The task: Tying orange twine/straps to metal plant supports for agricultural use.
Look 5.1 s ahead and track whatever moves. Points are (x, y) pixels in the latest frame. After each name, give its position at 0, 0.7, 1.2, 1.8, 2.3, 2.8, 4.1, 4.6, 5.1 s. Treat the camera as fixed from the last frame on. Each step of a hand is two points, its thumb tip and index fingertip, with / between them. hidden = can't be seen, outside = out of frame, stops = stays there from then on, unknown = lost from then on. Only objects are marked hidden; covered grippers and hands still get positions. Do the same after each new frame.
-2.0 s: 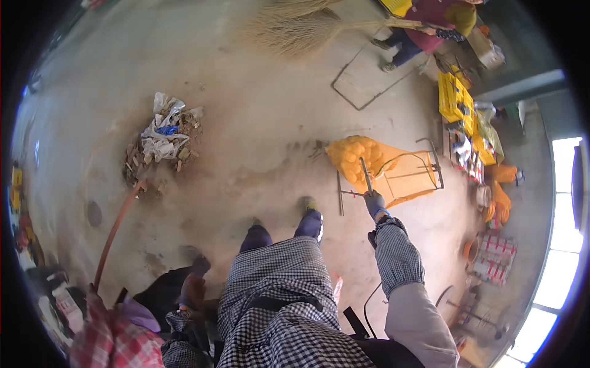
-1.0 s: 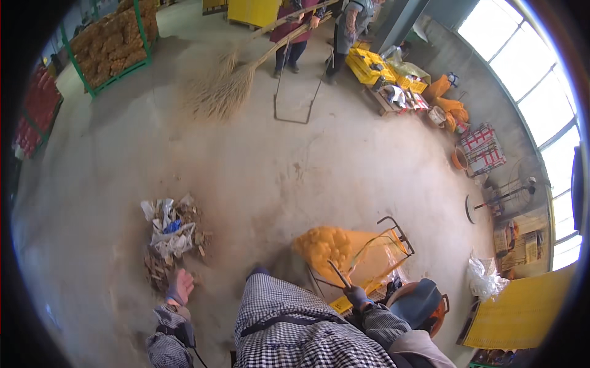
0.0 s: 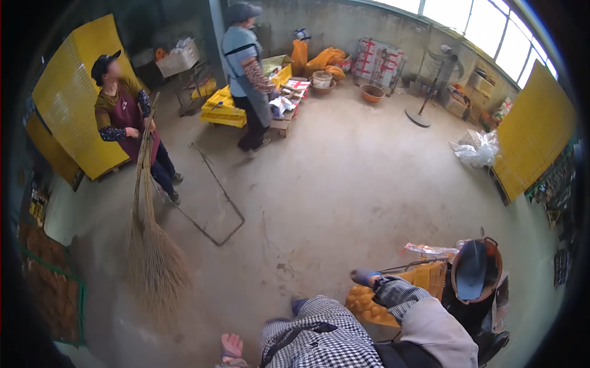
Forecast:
single U-shaped metal frame: (208, 204) (208, 204) (215, 199) (293, 241) (305, 340) outside outside outside outside
left hand: (229, 330)/(233, 329) (155, 205)/(153, 210) (178, 169)/(179, 172) (268, 201)/(261, 203) (335, 317)/(327, 312) outside (464, 366)/outside outside outside
right hand: (360, 281)/(359, 279) (207, 157)/(216, 152) (236, 163)/(235, 163) (300, 296)/(293, 297) outside outside outside outside outside

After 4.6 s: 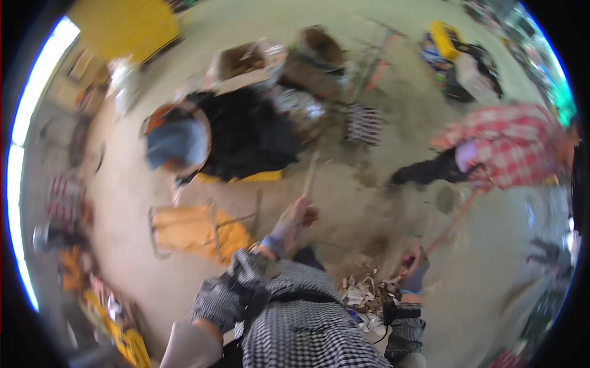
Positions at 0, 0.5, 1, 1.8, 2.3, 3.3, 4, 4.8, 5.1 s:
single U-shaped metal frame: (346, 244) (361, 215) (376, 225) (378, 233) (322, 153) stops
bunch of metal frames with red and blue ties: (371, 69) (371, 69) (371, 69) (371, 69) (371, 69) (371, 69) (372, 79) (376, 80) (376, 77)
left hand: (301, 201)/(312, 201) (325, 173)/(331, 180) (347, 201)/(347, 209) (301, 164)/(303, 170) (334, 90)/(334, 95) (371, 52)/(369, 65) (372, 46)/(369, 52) (374, 44)/(377, 48) (378, 39)/(380, 42)
right hand: (420, 247)/(413, 256) (425, 220)/(421, 228) (429, 227)/(427, 230) (421, 247)/(429, 251) (388, 192)/(394, 193) (417, 74)/(419, 74) (395, 32)/(395, 25) (397, 34)/(394, 31) (396, 36)/(392, 34)

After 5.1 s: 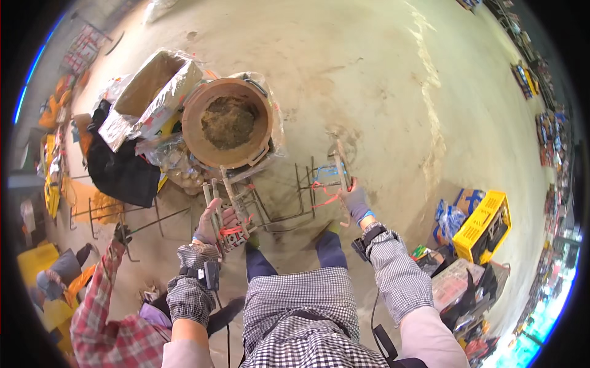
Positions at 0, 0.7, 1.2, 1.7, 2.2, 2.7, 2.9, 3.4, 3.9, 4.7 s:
bunch of metal frames with red and blue ties: (284, 198) (399, 203) (449, 125) (367, 24) outside (156, 3) (141, 9) (126, 24) (105, 37) (75, 63)
left hand: (214, 200)/(225, 201) (388, 189)/(388, 191) (443, 63)/(443, 71) outside outside outside (123, 2)/(125, 2) (103, 21)/(104, 21) (79, 47)/(81, 45) (52, 79)/(54, 79)
right hand: (339, 192)/(348, 179) (483, 238)/(488, 226) (547, 198)/(546, 199) (459, 3)/(463, 5) outside outside outside outside (102, 4)/(104, 3) (65, 46)/(67, 44)

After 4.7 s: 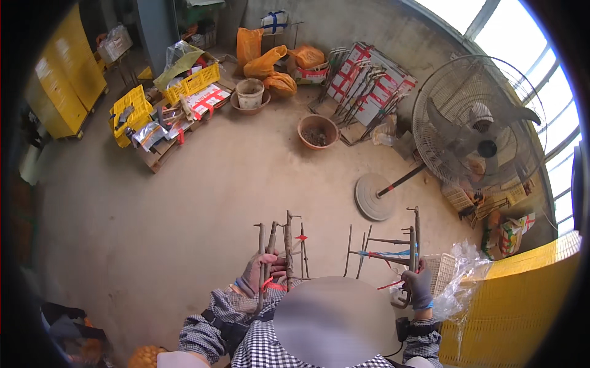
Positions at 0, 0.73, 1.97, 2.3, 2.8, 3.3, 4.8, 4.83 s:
bunch of metal frames with red and blue ties: (336, 258) (332, 174) (341, 175) (337, 163) (335, 123) (342, 100) (361, 101) (356, 100)
left hand: (274, 262)/(278, 258) (303, 105)/(304, 104) (355, 93)/(356, 98) (340, 90)/(340, 97) (321, 64)/(321, 66) (332, 45)/(331, 45) (359, 52)/(356, 55) (359, 51)/(356, 54)
right hand: (406, 278)/(411, 268) (387, 148)/(393, 148) (366, 165)/(376, 180) (372, 147)/(380, 154) (371, 92)/(379, 97) (372, 78)/(377, 81) (389, 86)/(391, 88) (389, 86)/(390, 88)

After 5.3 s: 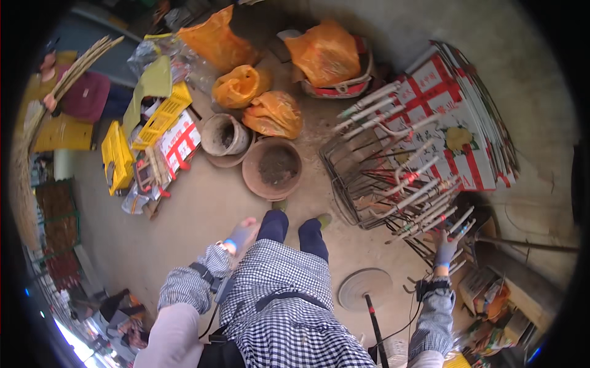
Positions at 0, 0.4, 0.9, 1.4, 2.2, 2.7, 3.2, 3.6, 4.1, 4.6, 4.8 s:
terracotta-colored basin with soil: (272, 168) (272, 168) (272, 168) (273, 171) (180, 268) (181, 334) outside outside outside outside outside
left hand: (260, 225)/(258, 222) (218, 229)/(225, 229) (212, 265)/(218, 263) (264, 289)/(262, 285) (198, 304)/(201, 301) (197, 348)/(196, 349) outside outside outside outside outside
right hand: (445, 232)/(454, 235) (349, 240)/(355, 230) (303, 180)/(306, 175) (301, 183)/(301, 179) (190, 262)/(194, 255) (165, 324)/(172, 321) outside outside outside outside outside

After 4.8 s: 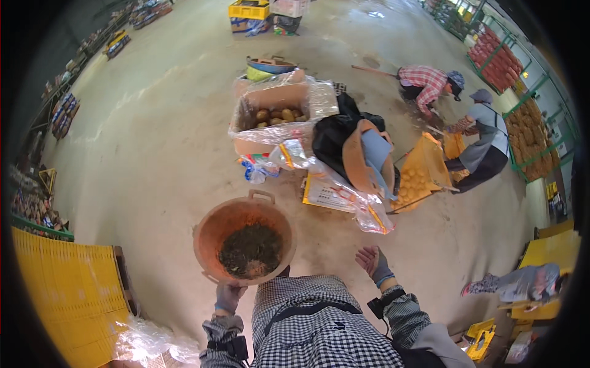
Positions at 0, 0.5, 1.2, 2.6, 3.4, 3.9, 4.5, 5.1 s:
terracotta-colored basin with soil: (244, 241) (214, 189) (248, 103) (368, 173) (368, 173) hidden hidden hidden
orange basin with blue sheet: (371, 161) (371, 161) (380, 150) (380, 159) (380, 159) hidden hidden hidden
left hand: (233, 282)/(236, 281) (199, 216)/(202, 218) (209, 111)/(213, 111) (353, 138)/(350, 144) (390, 313)/(383, 310) (421, 341)/(414, 338) outside outside/(455, 367)
right hand: (375, 246)/(365, 248) (357, 227)/(347, 231) (375, 173)/(373, 171) (295, 266)/(290, 270) (298, 362)/(297, 357) outside outside outside

